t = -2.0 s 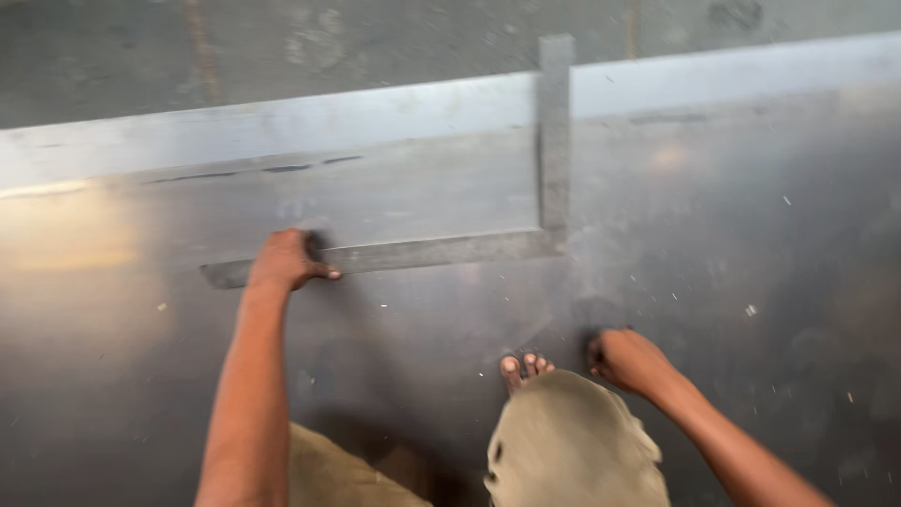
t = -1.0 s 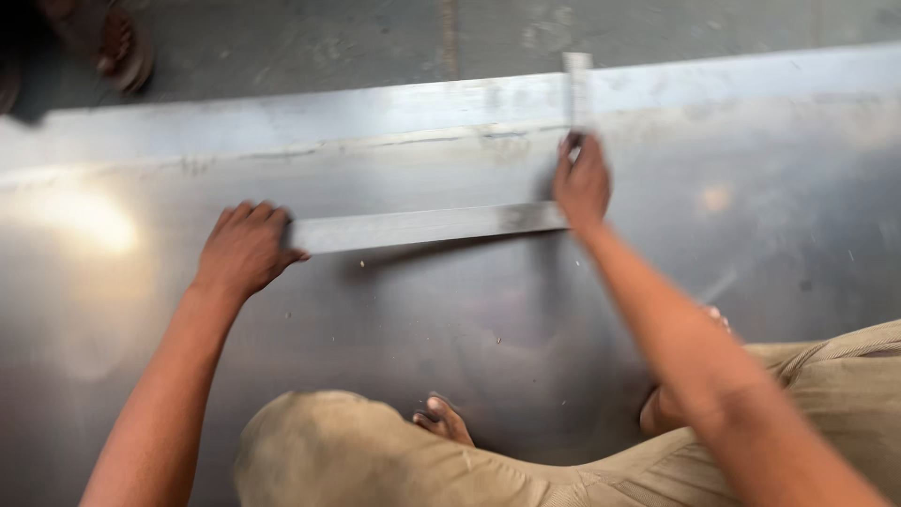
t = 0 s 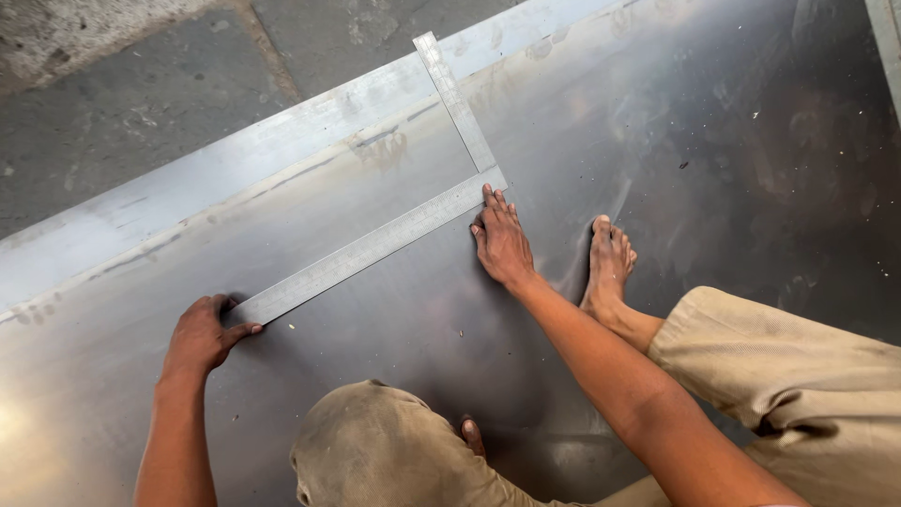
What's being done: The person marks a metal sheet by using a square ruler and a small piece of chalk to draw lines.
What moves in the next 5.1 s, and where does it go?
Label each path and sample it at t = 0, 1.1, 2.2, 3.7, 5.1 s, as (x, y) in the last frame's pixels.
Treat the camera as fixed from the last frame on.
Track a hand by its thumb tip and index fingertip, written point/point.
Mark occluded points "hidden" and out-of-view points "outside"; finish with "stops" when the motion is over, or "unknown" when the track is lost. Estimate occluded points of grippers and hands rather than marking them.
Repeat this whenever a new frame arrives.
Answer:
left hand: (263, 326)/(232, 303) (244, 349)/(207, 336) (274, 329)/(250, 307) stops
right hand: (475, 222)/(480, 206) (468, 234)/(466, 233) (388, 272)/(381, 264) stops

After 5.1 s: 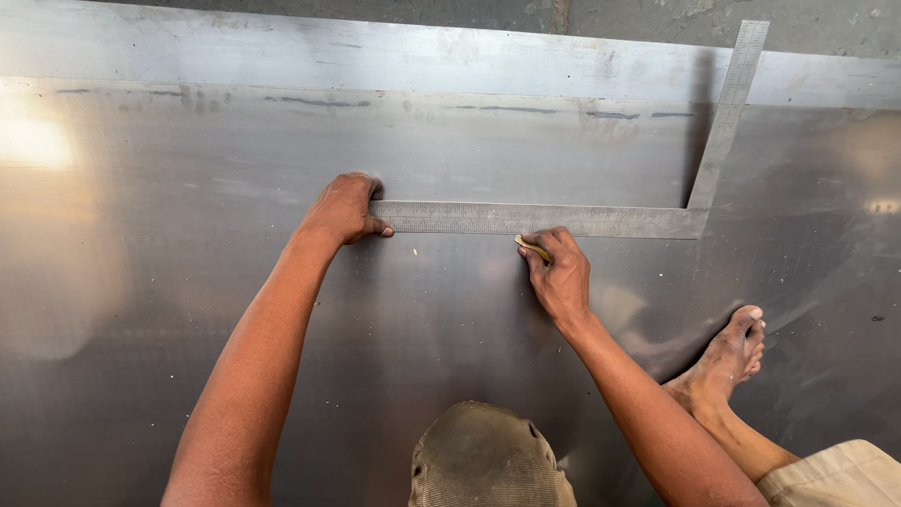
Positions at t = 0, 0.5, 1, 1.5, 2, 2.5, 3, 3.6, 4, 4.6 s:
steel L-shaped square ruler: (570, 220) (555, 222) (555, 226) (559, 217) (385, 213) (386, 218) (412, 220) (402, 218) stops
small yellow chalk piece: (534, 248) hidden hidden hidden hidden hidden (453, 290) (360, 246) stops
left hand: (392, 238)/(377, 202) (387, 231)/(374, 194) (380, 238)/(364, 207) (377, 225)/(362, 196) (201, 221)/(186, 181) (195, 232)/(184, 193) (194, 236)/(187, 193) (203, 238)/(192, 195) stops
right hand: (523, 248)/(526, 237) (553, 267)/(555, 274) (621, 230)/(631, 228) (626, 224)/(648, 214) (459, 242)/(495, 209) (462, 250)/(466, 249) (447, 290)/(451, 280) (352, 247)/(355, 240) (371, 259)/(365, 257) (352, 250)/(355, 241)

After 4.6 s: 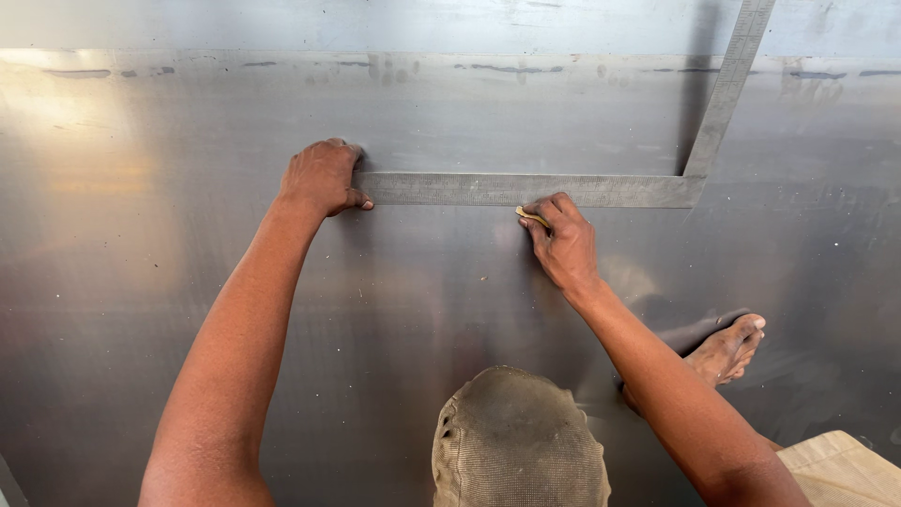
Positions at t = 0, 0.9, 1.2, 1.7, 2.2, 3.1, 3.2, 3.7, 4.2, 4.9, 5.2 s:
steel L-shaped square ruler: (560, 187) (563, 189) (568, 189) (570, 189) (570, 189) (572, 189) (572, 188) (550, 192) (532, 187) (526, 206) (533, 207)
small yellow chalk piece: (532, 215) (509, 211) (508, 212) (508, 215) (511, 218) (523, 219) (522, 218) (594, 228) hidden hidden hidden
left hand: (369, 211)/(355, 168) (371, 211)/(359, 167) (373, 214)/(360, 168) (376, 210)/(363, 167) (376, 209)/(361, 168) (374, 212)/(359, 170) (374, 213)/(359, 171) (368, 206)/(350, 171) (344, 201)/(318, 160) (340, 208)/(313, 173) (348, 208)/(331, 177)
right hand: (523, 220)/(526, 211) (514, 216)/(517, 213) (524, 290)/(522, 291) (501, 216)/(503, 210) (503, 223)/(507, 213) (514, 217)/(518, 209) (515, 219)/(518, 212) (598, 243)/(600, 242) (601, 220)/(600, 223) (585, 233)/(591, 231) (588, 239)/(597, 234)

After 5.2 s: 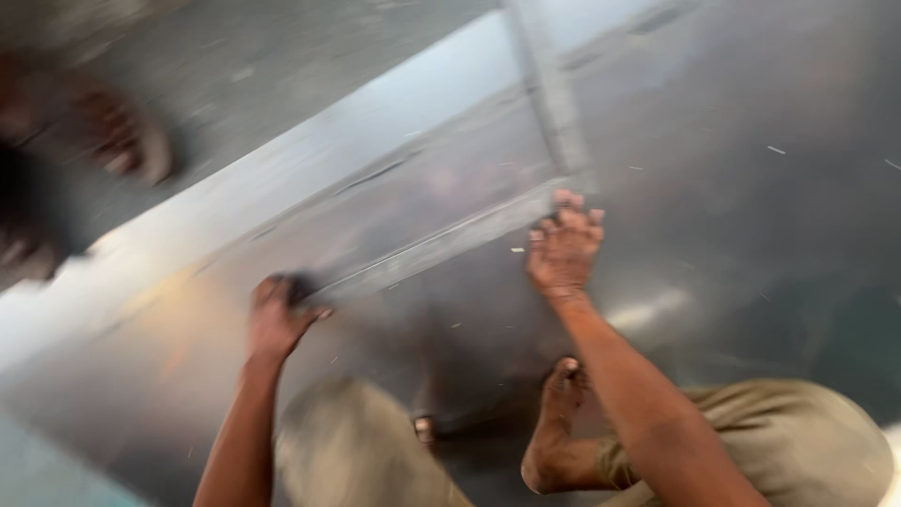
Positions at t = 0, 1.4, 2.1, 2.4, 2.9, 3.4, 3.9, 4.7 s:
steel L-shaped square ruler: (476, 231) (454, 239) (444, 246) (443, 247) (443, 244) (317, 284) (286, 305) (291, 291)
small yellow chalk piece: hidden (303, 321) (331, 343) (311, 319) hidden hidden hidden (387, 332)
left hand: (328, 312)/(303, 295) (348, 256)/(327, 241) (346, 266)/(330, 250) (347, 265)/(326, 248) (333, 249)/(320, 238) (193, 364)/(157, 342) (213, 355)/(179, 342) (209, 354)/(174, 347)
right hand: (538, 233)/(546, 224) (299, 323)/(296, 318) (337, 352)/(336, 343) (306, 325)/(303, 317) (385, 384)/(386, 379) (226, 480)/(215, 472) (368, 299)/(372, 297) (385, 334)/(378, 325)

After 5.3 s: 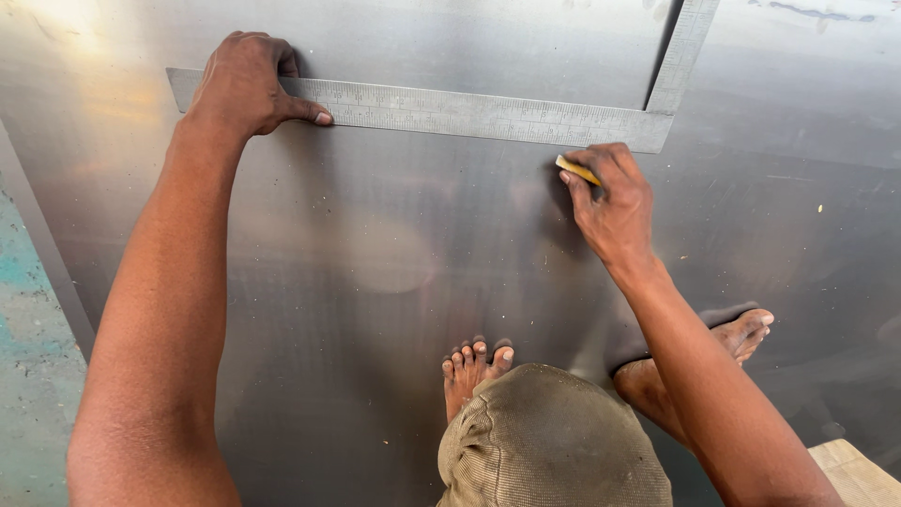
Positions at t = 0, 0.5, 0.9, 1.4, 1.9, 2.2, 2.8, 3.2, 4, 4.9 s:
small yellow chalk piece: (577, 170) (552, 158) (559, 158) (561, 160) (564, 161) (558, 159) (521, 252) (581, 164) (584, 164) (565, 35)
left hand: (327, 130)/(283, 93) (330, 131)/(288, 89) (331, 131)/(287, 90) (331, 123)/(290, 80) (331, 128)/(289, 89) (330, 127)/(289, 86) (333, 125)/(293, 79) (330, 130)/(288, 90) (329, 132)/(285, 94) (330, 123)/(296, 75)
right hand: (568, 172)/(571, 156) (541, 162)/(547, 150) (546, 160)/(551, 148) (554, 256)/(549, 250) (551, 161)/(557, 151) (554, 158)/(562, 156) (538, 239)/(536, 224) (576, 164)/(577, 159) (576, 164)/(579, 156) (547, 40)/(556, 10)

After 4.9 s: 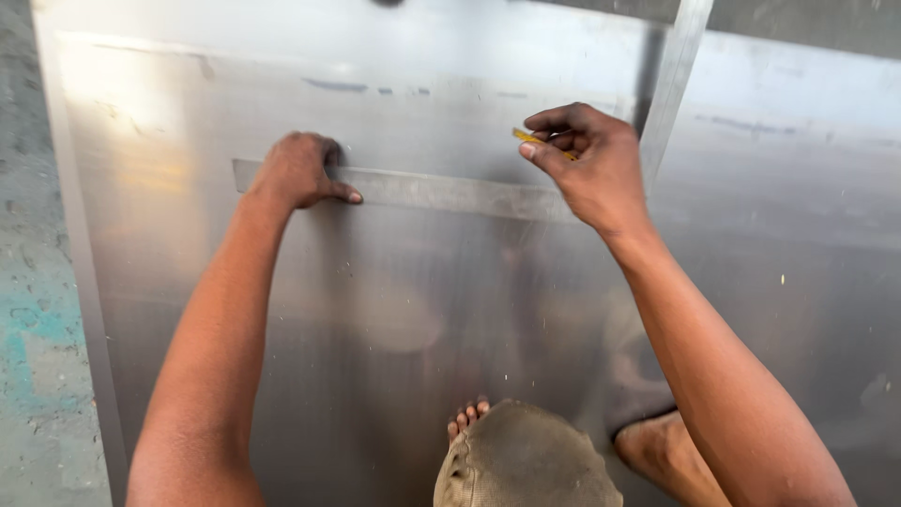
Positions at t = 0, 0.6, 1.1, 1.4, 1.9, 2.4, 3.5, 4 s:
small yellow chalk piece: (538, 142) (528, 213) (519, 230) (515, 226) (517, 227) (518, 227) (508, 222) hidden
right hand: (525, 146)/(531, 126) (514, 216)/(520, 200) (511, 235)/(515, 223) (506, 231)/(510, 221) (501, 290)/(499, 288) (511, 225)/(514, 217) (510, 225)/(512, 221) (517, 292)/(519, 292)

